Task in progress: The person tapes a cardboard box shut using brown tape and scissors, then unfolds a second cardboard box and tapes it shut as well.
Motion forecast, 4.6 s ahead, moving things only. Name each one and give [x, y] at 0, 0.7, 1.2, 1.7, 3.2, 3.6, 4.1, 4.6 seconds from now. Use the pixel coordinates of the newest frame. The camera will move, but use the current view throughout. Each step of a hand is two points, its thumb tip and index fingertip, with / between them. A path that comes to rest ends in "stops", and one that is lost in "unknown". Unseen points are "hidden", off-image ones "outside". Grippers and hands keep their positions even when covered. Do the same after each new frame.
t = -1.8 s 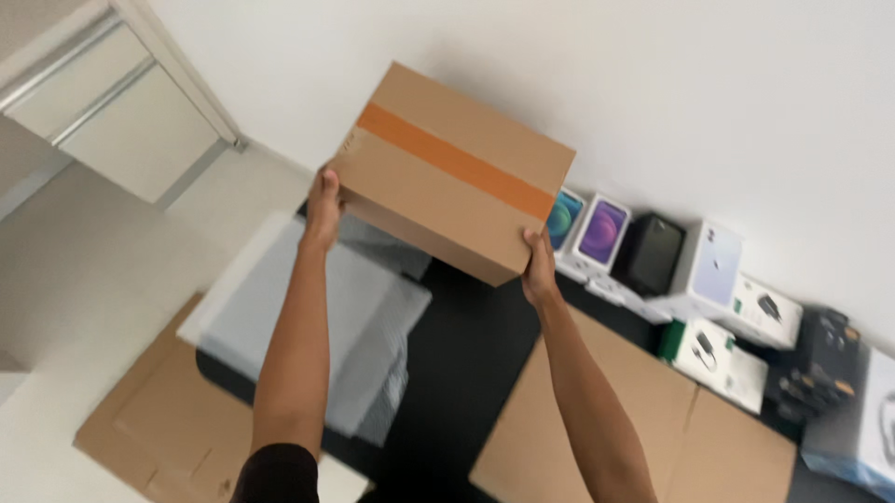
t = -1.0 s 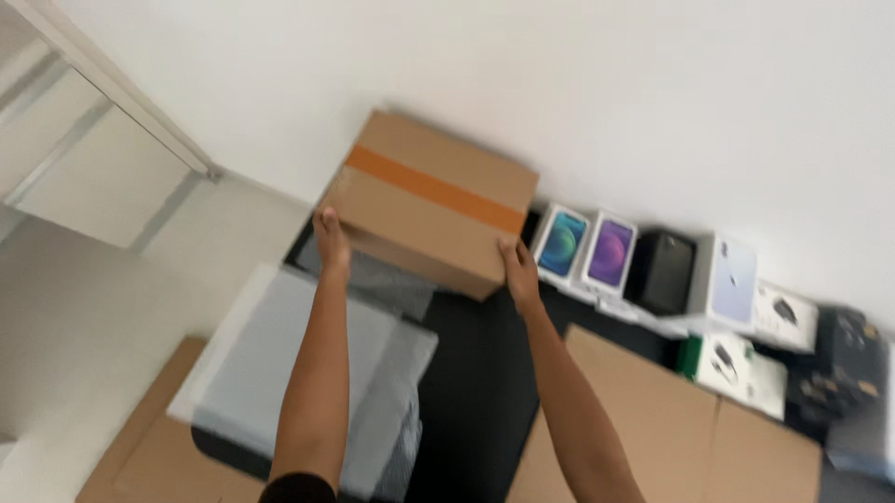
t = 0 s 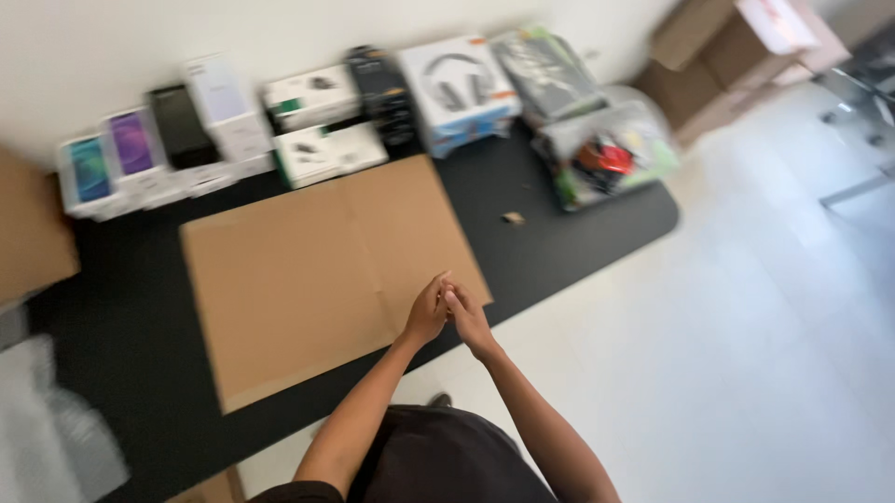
plain folding cardboard box: [329, 277] [329, 277] [320, 277] [347, 278] [360, 197] [365, 193] [364, 185] [336, 156]
left hand: [446, 282]/[449, 268] [463, 321]/[476, 274] [440, 323]/[432, 294] [451, 282]/[437, 278] [233, 312]/[201, 272] [202, 269]/[188, 253] [258, 248]/[223, 232] [168, 259]/[178, 226]
right hand: [447, 288]/[442, 275] [491, 263]/[485, 254] [456, 296]/[454, 282] [463, 277]/[454, 267] [530, 162]/[521, 178] [521, 147]/[519, 156] [481, 174]/[467, 174] [481, 165]/[466, 165]

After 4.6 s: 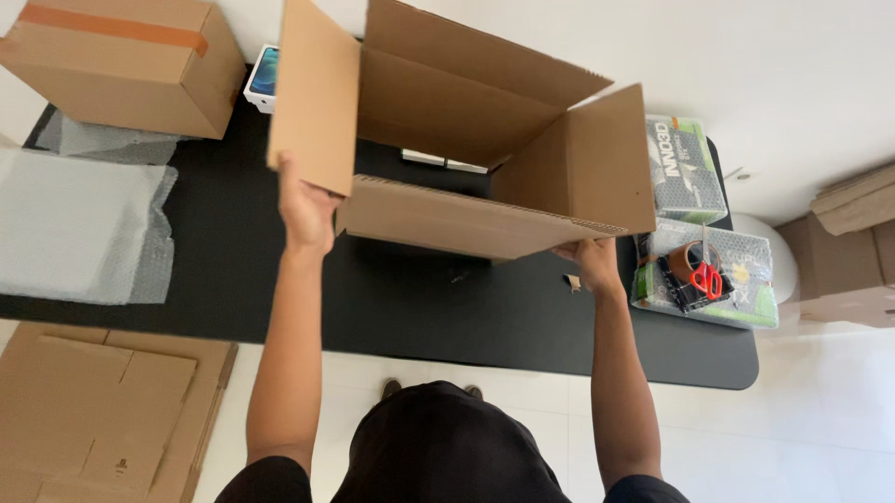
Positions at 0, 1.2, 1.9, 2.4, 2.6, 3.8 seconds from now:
plain folding cardboard box: [454, 147] [462, 180] [477, 189] [476, 179] stops
left hand: [283, 151]/[308, 134] [339, 233]/[359, 246] [336, 188]/[354, 185] [390, 261]/[361, 191] [386, 248]/[370, 237] [395, 101]/[387, 59]
right hand: [577, 223]/[565, 216] [589, 258]/[567, 269] [602, 228]/[575, 205] [565, 274]/[632, 244] [572, 270]/[635, 232] [593, 96]/[595, 73]

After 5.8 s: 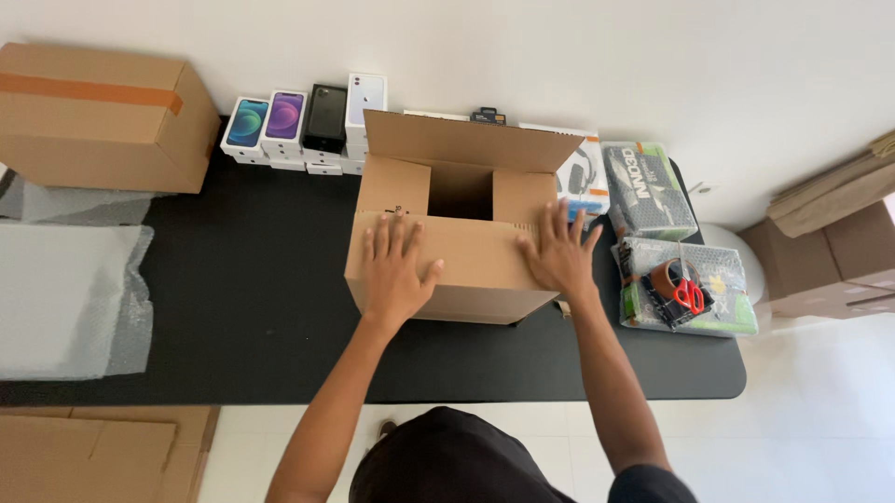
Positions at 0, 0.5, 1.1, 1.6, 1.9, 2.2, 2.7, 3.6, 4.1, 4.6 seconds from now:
plain folding cardboard box: [459, 226] [458, 238] [453, 240] [440, 240] stops
roll of brown tape: [668, 278] [668, 278] [668, 278] [668, 278] [668, 278] [668, 278] [664, 282] [643, 254] [651, 240] [610, 246]
red-handled scissors: [688, 292] [688, 292] [688, 292] [688, 292] [688, 292] [688, 292] [674, 293] [714, 306] stops
left hand: [441, 263]/[420, 227] [444, 260]/[421, 227] [412, 233]/[386, 194] [520, 215]/[522, 196] [446, 195]/[403, 181] [641, 282]/[647, 258] [656, 299]/[661, 290] [630, 263]/[626, 259] [662, 272]/[651, 270] [614, 289]/[577, 203]
right hand: [518, 241]/[544, 205] [442, 194]/[473, 150] [511, 225]/[535, 196] [518, 232]/[544, 202] [529, 228]/[549, 200] [657, 276]/[658, 274] [665, 307]/[675, 311] [652, 268]/[674, 237] [647, 271]/[689, 241] [642, 268]/[644, 222]

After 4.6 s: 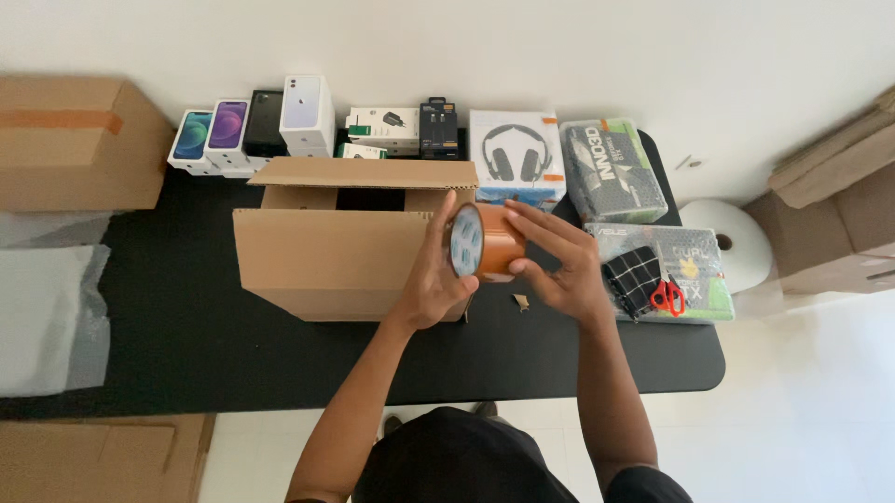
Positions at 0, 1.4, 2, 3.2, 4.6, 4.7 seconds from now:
roll of brown tape: [487, 240] [469, 227] [460, 219] [435, 227] [425, 227] [425, 228]
left hand: [485, 287]/[452, 196] [469, 267]/[462, 258] [460, 255]/[459, 255] [442, 271]/[434, 254] [454, 268]/[434, 262] [452, 268]/[433, 263]
right hand: [502, 265]/[505, 215] [469, 267]/[485, 234] [477, 248]/[487, 231] [457, 253]/[467, 234] stops

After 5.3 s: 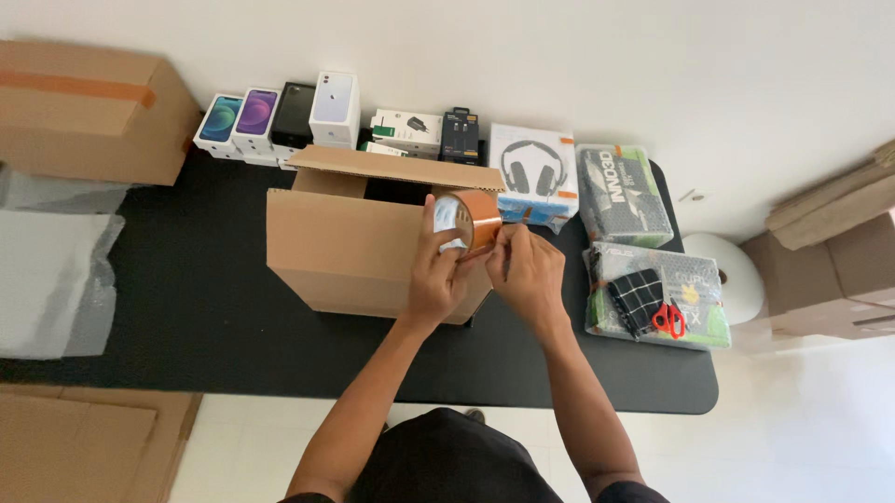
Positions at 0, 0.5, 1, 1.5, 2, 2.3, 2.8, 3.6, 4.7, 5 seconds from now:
roll of brown tape: [466, 222] [460, 221] [404, 224] [407, 212] [381, 170] [388, 192] [393, 196] [423, 191] [423, 202] [422, 203]
left hand: [482, 264]/[465, 262] [474, 257]/[461, 260] [429, 248]/[413, 246] [420, 239]/[416, 213] [369, 160]/[332, 134] [378, 192]/[378, 175] [383, 200]/[379, 182] [403, 197]/[400, 182] [405, 207]/[404, 192] [403, 207]/[404, 194]
right hand: [499, 244]/[503, 246] [490, 239]/[503, 237] [444, 234]/[441, 239] [458, 196]/[471, 198] [441, 167]/[450, 174] [436, 188]/[444, 194] [430, 192]/[439, 182] [507, 212]/[511, 214] [499, 234]/[499, 237] [492, 234]/[495, 237]

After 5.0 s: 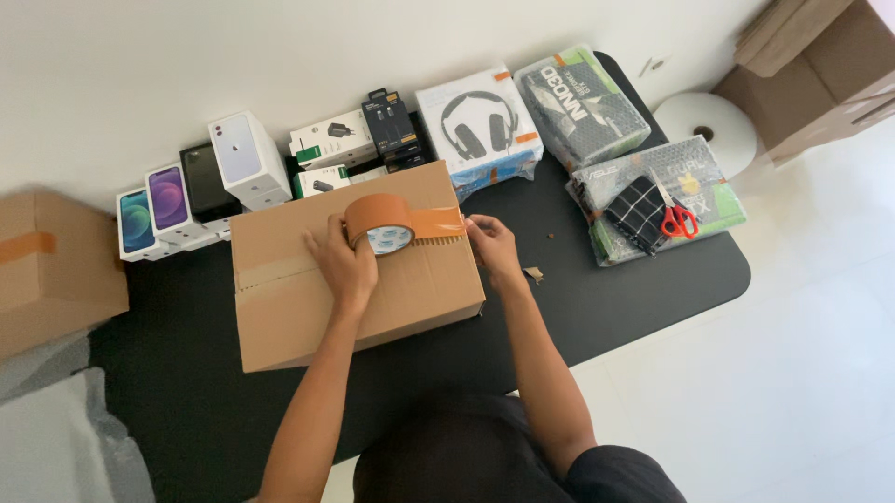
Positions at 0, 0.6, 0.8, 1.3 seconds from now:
plain folding cardboard box: [357, 267] [357, 261] [339, 277] [330, 286]
roll of brown tape: [379, 224] [390, 220] [369, 234] [308, 267]
left hand: [362, 239]/[356, 224] [372, 235]/[363, 219] [345, 247]/[337, 233] [289, 283]/[270, 249]
right hand: [464, 221]/[469, 220] [438, 274]/[452, 203] [427, 277]/[432, 210] [424, 275]/[426, 215]

